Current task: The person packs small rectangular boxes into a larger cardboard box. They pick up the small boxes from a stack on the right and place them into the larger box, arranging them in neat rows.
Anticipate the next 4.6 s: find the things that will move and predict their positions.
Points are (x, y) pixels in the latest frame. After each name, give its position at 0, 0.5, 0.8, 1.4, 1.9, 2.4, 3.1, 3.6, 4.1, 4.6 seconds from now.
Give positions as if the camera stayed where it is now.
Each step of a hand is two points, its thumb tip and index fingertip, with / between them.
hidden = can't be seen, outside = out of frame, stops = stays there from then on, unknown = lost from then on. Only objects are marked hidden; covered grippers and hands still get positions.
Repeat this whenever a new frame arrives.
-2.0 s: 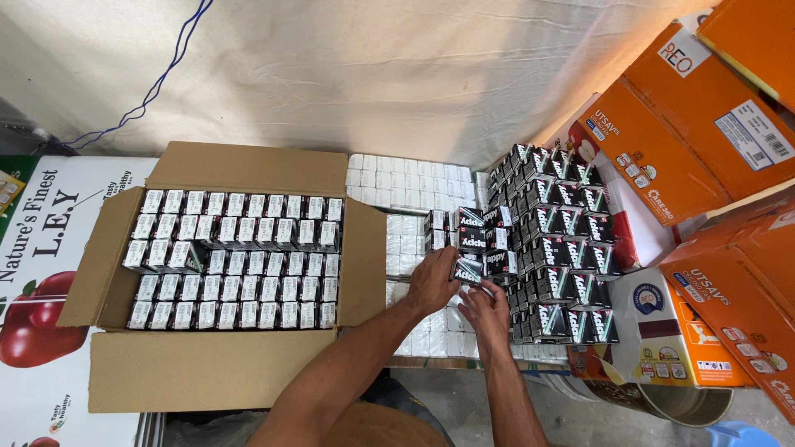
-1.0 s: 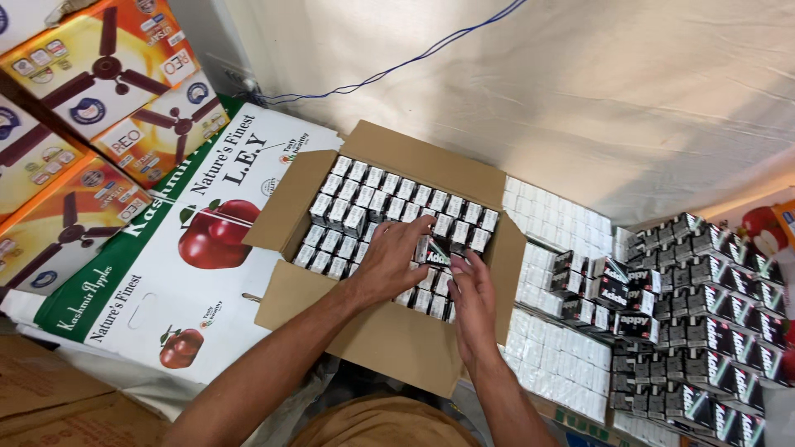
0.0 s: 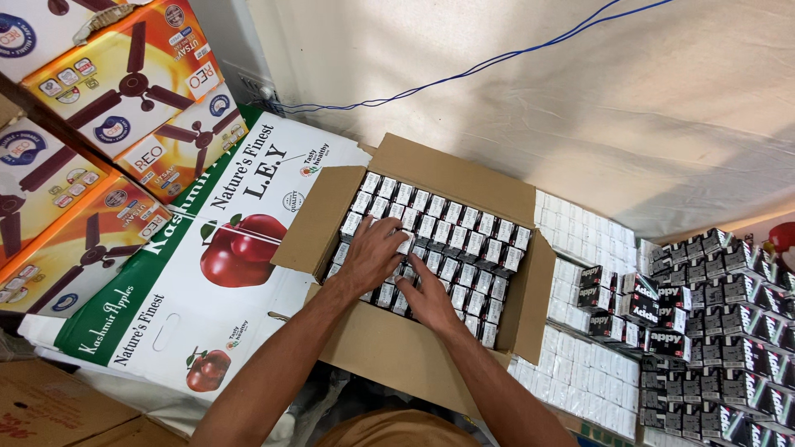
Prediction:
small black and white box: (604, 325) (604, 325) (604, 325) (604, 325) (612, 333) (600, 325) (610, 333) (543, 303) (459, 277) (419, 253)
left hand: (397, 257)/(408, 240) (409, 261)/(407, 239) (431, 262)/(432, 238) (561, 327)/(573, 310) (611, 349)/(611, 333) (608, 330)/(583, 312) (616, 340)/(613, 307) (566, 327)/(553, 299) (463, 294)/(454, 265) (406, 262)/(417, 241)
right hand: (399, 277)/(412, 252) (406, 280)/(416, 254) (446, 284)/(453, 257) (578, 343)/(585, 320) (619, 357)/(628, 343) (616, 356)/(618, 335) (621, 360)/(627, 339) (555, 348)/(563, 314) (474, 316)/(481, 286) (418, 303)/(422, 267)

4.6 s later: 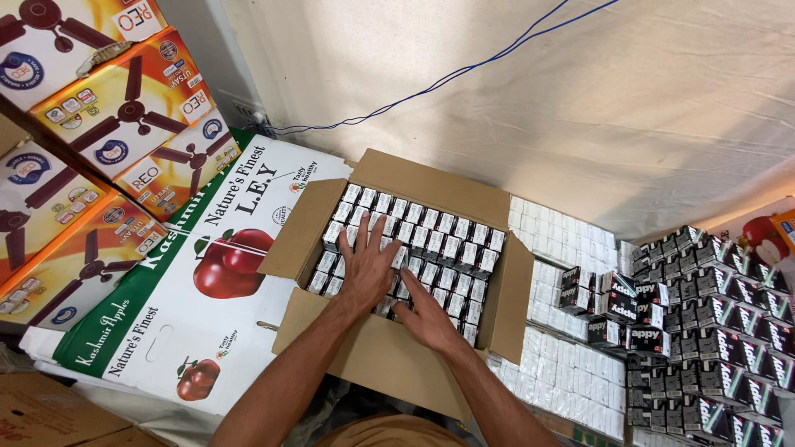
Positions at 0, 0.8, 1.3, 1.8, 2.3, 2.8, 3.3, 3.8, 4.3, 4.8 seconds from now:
small black and white box: (575, 298) (575, 298) (575, 298) (575, 298) (575, 298) (575, 298) (572, 295) (569, 296) (542, 284) (438, 264)
left hand: (387, 266)/(397, 245) (396, 274)/(395, 239) (395, 272)/(395, 238) (395, 274)/(395, 238) (417, 265)/(427, 235) (551, 310)/(558, 288) (576, 301)/(563, 285) (572, 293)/(555, 280) (551, 296)/(542, 267) (435, 278)/(443, 250)
right hand: (396, 302)/(401, 269) (396, 301)/(406, 269) (400, 307)/(402, 293) (402, 302)/(403, 292) (443, 291)/(444, 272) (561, 318)/(571, 302) (573, 319)/(585, 303) (571, 329)/(564, 316) (561, 318)/(564, 299) (450, 302)/(449, 282)

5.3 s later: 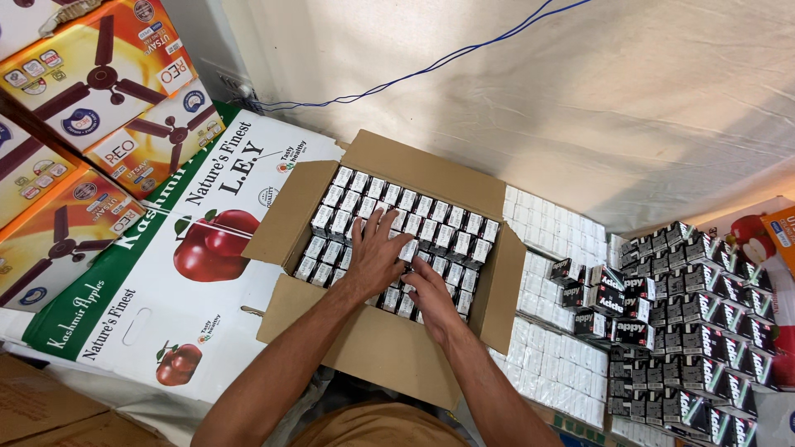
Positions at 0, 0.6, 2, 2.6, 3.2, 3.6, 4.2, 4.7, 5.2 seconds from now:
small black and white box: (568, 271) (568, 271) (568, 271) (566, 270) (574, 272) (569, 252) (457, 242) (431, 250) (423, 253)
left hand: (399, 263)/(408, 240) (399, 262)/(407, 242) (521, 303)/(533, 295) (567, 290)/(569, 266) (558, 279)/(572, 262) (566, 266)/(587, 240) (453, 256)/(466, 227) (424, 264)/(438, 236) (410, 262)/(425, 245)
right hand: (400, 277)/(416, 258) (403, 283)/(416, 255) (536, 316)/(549, 295) (567, 303)/(580, 287) (574, 303)/(581, 285) (571, 303)/(583, 267) (455, 295)/(468, 253) (428, 297)/(437, 260) (421, 300)/(425, 269)

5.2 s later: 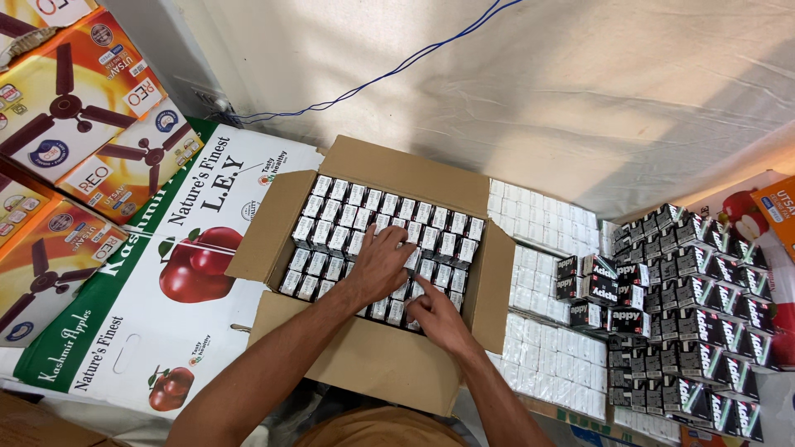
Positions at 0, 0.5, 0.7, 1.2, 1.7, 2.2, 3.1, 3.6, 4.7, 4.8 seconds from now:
small black and white box: (601, 289) (601, 289) (601, 289) (601, 289) (597, 288) (600, 288) (523, 279) (438, 266) (426, 262) (427, 261)
left hand: (398, 269)/(412, 250) (405, 270)/(416, 241) (420, 267)/(432, 238) (538, 302)/(549, 283) (587, 300)/(588, 279) (589, 299)/(589, 272) (539, 296)/(541, 265) (445, 283)/(449, 248) (429, 274)/(430, 249) (429, 274)/(430, 248)
right hand: (411, 308)/(414, 276) (406, 310)/(399, 298) (422, 306)/(414, 299) (539, 321)/(535, 302) (607, 323)/(628, 308) (604, 317)/(625, 304) (524, 321)/(519, 306) (445, 308)/(443, 281) (431, 292)/(435, 271) (432, 292)/(437, 270)

